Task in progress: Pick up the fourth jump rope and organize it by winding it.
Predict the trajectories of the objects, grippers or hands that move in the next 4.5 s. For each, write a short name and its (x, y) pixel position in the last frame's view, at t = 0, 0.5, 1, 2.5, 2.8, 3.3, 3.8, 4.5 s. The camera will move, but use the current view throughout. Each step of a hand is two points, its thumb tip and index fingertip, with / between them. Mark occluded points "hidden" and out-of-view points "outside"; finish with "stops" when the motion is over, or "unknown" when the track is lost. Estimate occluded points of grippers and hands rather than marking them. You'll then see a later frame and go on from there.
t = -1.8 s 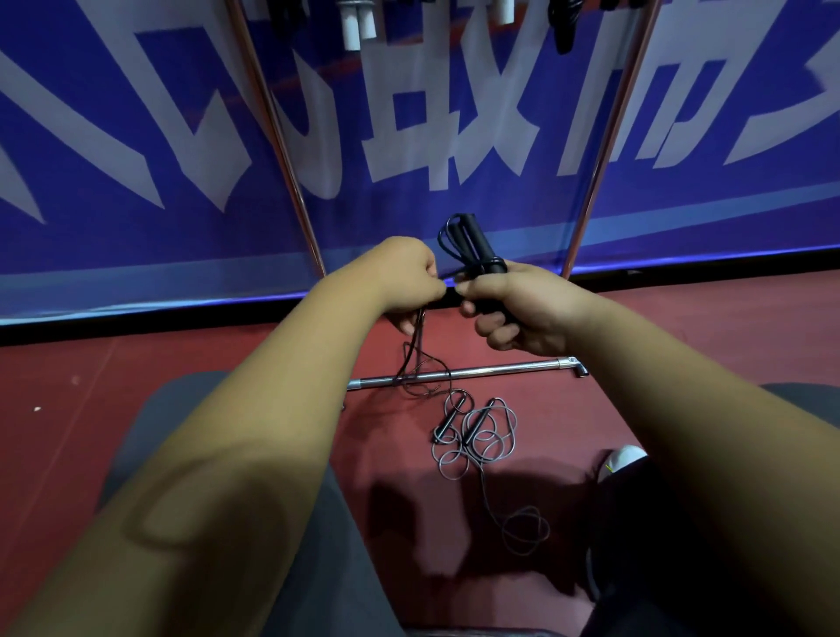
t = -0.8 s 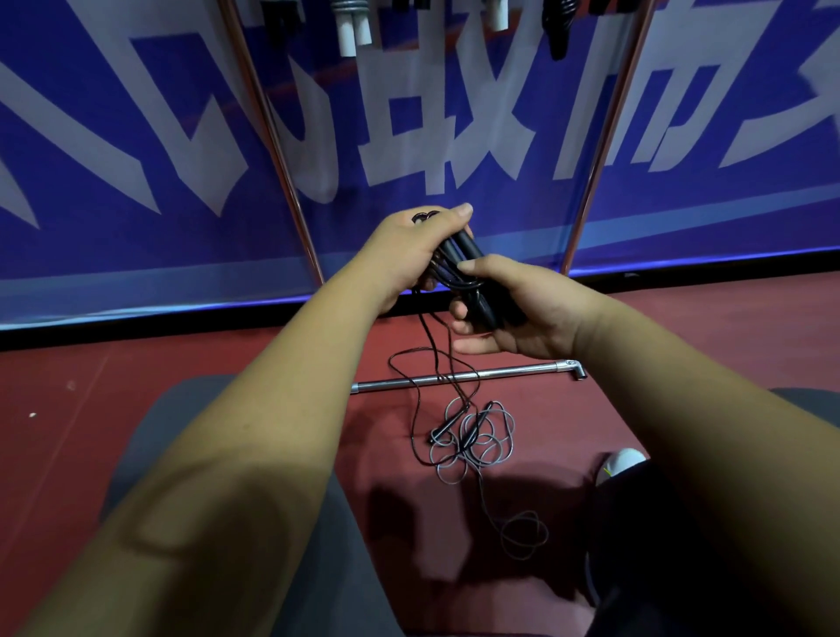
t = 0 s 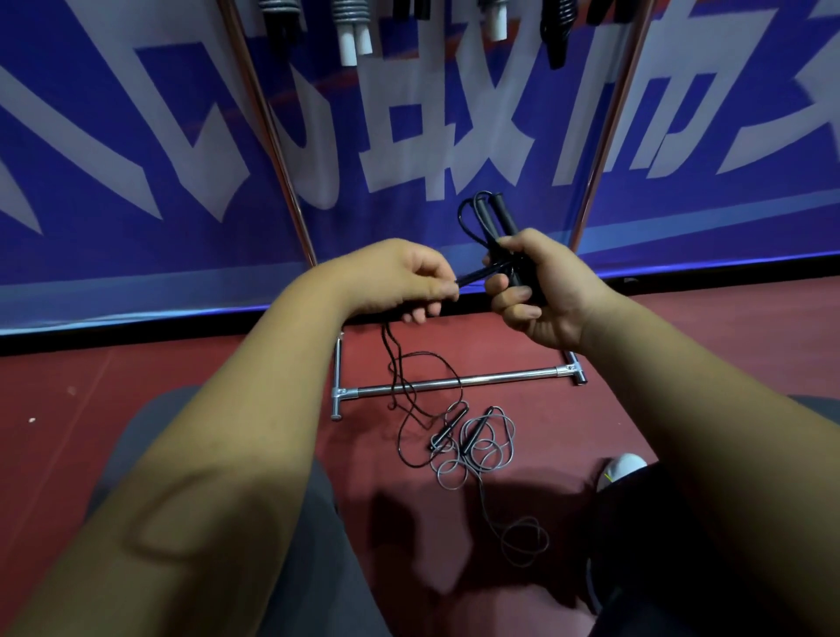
black jump rope: (509, 253) (459, 327) (457, 353) (493, 260) (498, 260) (477, 275) (459, 355) (471, 281)
left hand: (453, 288)/(449, 297) (436, 324)/(453, 318) (469, 310)/(474, 294) (442, 279)/(425, 297) (421, 324)/(437, 312) (437, 292)/(427, 308) (444, 310)/(460, 297) (445, 286)/(436, 300)
right hand: (497, 246)/(496, 263) (463, 349)/(438, 362) (457, 374)/(460, 377) (488, 247)/(481, 266) (492, 251)/(487, 260) (474, 269)/(472, 283) (455, 359)/(446, 382) (475, 241)/(453, 280)

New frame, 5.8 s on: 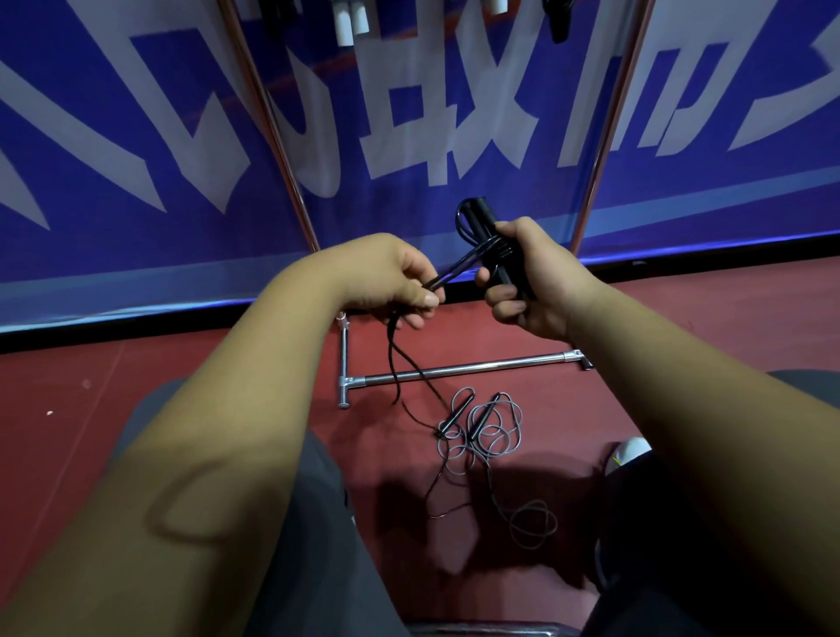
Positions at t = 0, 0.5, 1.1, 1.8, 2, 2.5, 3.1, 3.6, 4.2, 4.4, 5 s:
black jump rope: (496, 251) (492, 250) (456, 345) (466, 276) (478, 266) (461, 258) (463, 262) (448, 280) (452, 277) (455, 270) (453, 283)
left hand: (431, 301)/(433, 302) (416, 302)/(422, 297) (451, 288)/(460, 275) (412, 285)/(401, 303) (430, 252)/(422, 272) (375, 255)/(390, 263) (428, 226)/(421, 259) (420, 229)/(423, 238) (426, 224)/(425, 241) (429, 236)/(414, 275) (410, 305)/(409, 321)
right hand: (496, 231)/(490, 256) (489, 227)/(485, 262) (436, 333)/(415, 371) (468, 227)/(447, 280) (475, 223)/(454, 264) (459, 210)/(435, 259) (455, 225)/(445, 257) (439, 242)/(421, 268) (443, 253)/(430, 280) (446, 249)/(436, 271) (435, 265)/(427, 306)

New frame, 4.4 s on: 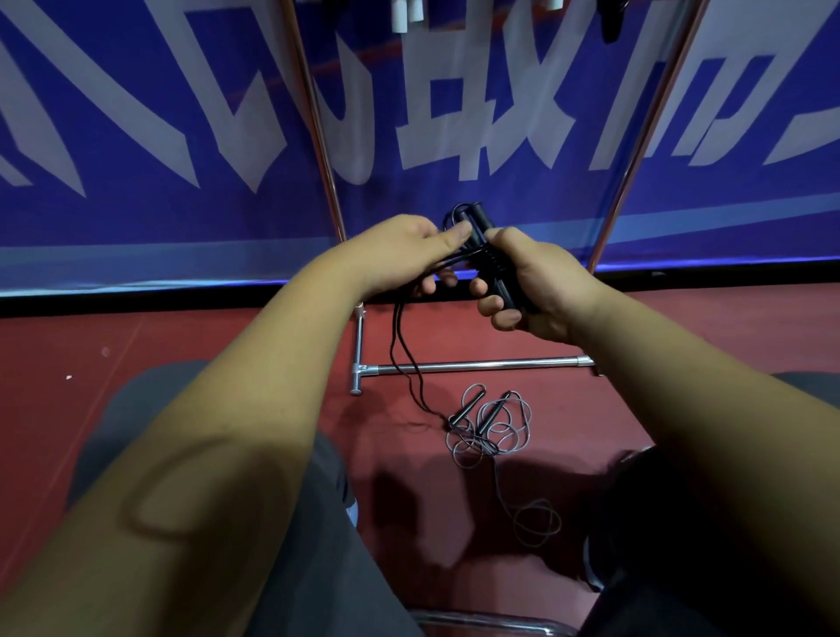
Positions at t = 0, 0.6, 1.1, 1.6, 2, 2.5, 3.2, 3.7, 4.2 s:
black jump rope: (491, 260) (489, 272) (478, 350) (490, 282) (493, 271) (488, 275) (480, 315) (484, 273) (497, 271)
left hand: (470, 224)/(449, 263) (443, 292)/(439, 308) (455, 293)/(470, 281) (428, 273)/(435, 276) (455, 278)/(442, 282) (442, 298)/(431, 297) (437, 265)/(457, 256) (434, 269)/(422, 278) (456, 211)/(464, 249)
right hand: (484, 238)/(471, 260) (476, 252)/(465, 291) (453, 347)/(453, 377) (469, 256)/(477, 284) (483, 231)/(474, 269) (480, 247)/(458, 289) (458, 289)/(451, 329) (477, 239)/(466, 272) (494, 225)/(470, 262)

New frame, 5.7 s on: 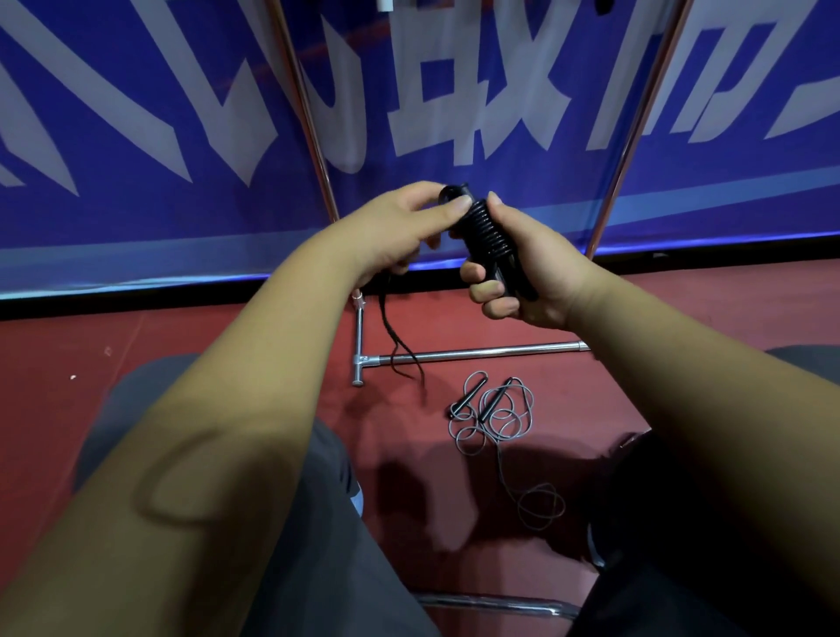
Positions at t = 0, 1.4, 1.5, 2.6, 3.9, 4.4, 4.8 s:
black jump rope: (488, 244) (495, 254) (495, 253) (487, 277) (491, 274) (499, 268) (486, 279)
left hand: (470, 196)/(464, 206) (471, 201)/(450, 222) (470, 206)/(445, 247) (434, 272)/(438, 282) (453, 255)/(428, 264) (439, 287)/(447, 276) (436, 298)/(430, 299)
right hand: (486, 197)/(451, 240) (489, 204)/(459, 243) (490, 206)/(462, 243) (466, 239)/(443, 294) (481, 221)/(462, 263) (490, 220)/(470, 253) (465, 235)/(449, 288)

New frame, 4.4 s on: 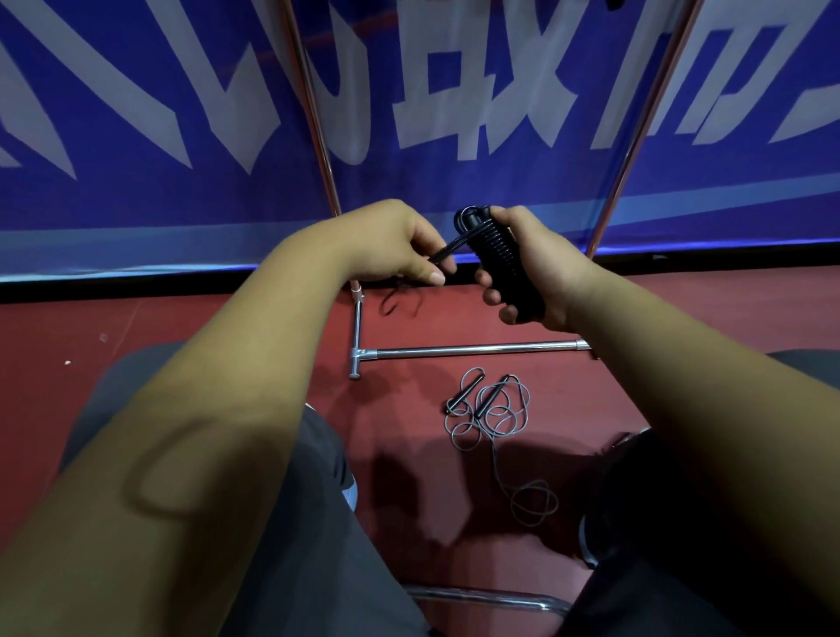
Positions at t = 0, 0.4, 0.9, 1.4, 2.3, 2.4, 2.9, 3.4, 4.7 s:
black jump rope: (501, 263) (488, 274) (478, 318) (491, 300) (494, 276) (495, 275) (502, 271) (496, 271) (480, 306)
left hand: (441, 280)/(449, 269) (437, 291)/(432, 292) (459, 271)/(466, 265) (446, 247)/(464, 245) (454, 240)/(457, 229) (454, 237)/(464, 227) (467, 251)/(476, 240) (463, 263)/(452, 262) (418, 284)/(431, 283)
right hand: (494, 215)/(473, 248) (468, 228)/(450, 282) (441, 291)/(440, 319) (448, 263)/(456, 291) (478, 215)/(454, 259) (481, 223)/(464, 258) (490, 214)/(472, 257) (487, 219)/(468, 256) (447, 273)/(411, 328)

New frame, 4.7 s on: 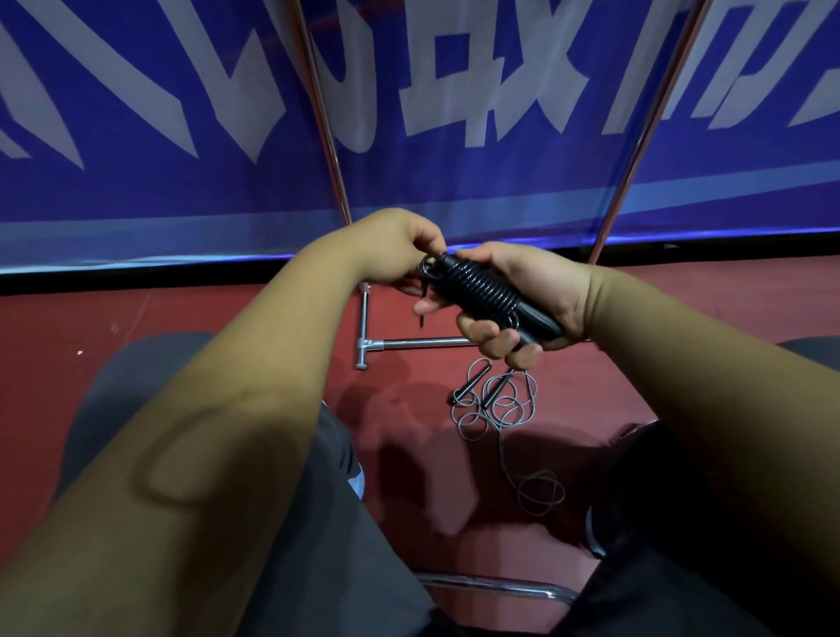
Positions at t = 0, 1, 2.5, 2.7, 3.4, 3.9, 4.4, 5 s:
black jump rope: (488, 294) (500, 275) (502, 267) (507, 261) (487, 291) (486, 292) (501, 266) (504, 260)
left hand: (425, 272)/(438, 271) (468, 259)/(453, 236) (442, 270)/(441, 267) (440, 268)/(429, 270) (429, 253)/(436, 243) (429, 267)/(439, 251) (428, 251)/(457, 226) (434, 235)/(458, 209)
right hand: (454, 260)/(418, 316) (490, 236)/(469, 259) (479, 217)/(474, 252) (483, 210)/(478, 244) (458, 243)/(452, 276) (454, 247)/(447, 279) (484, 216)/(460, 255) (490, 210)/(459, 236)

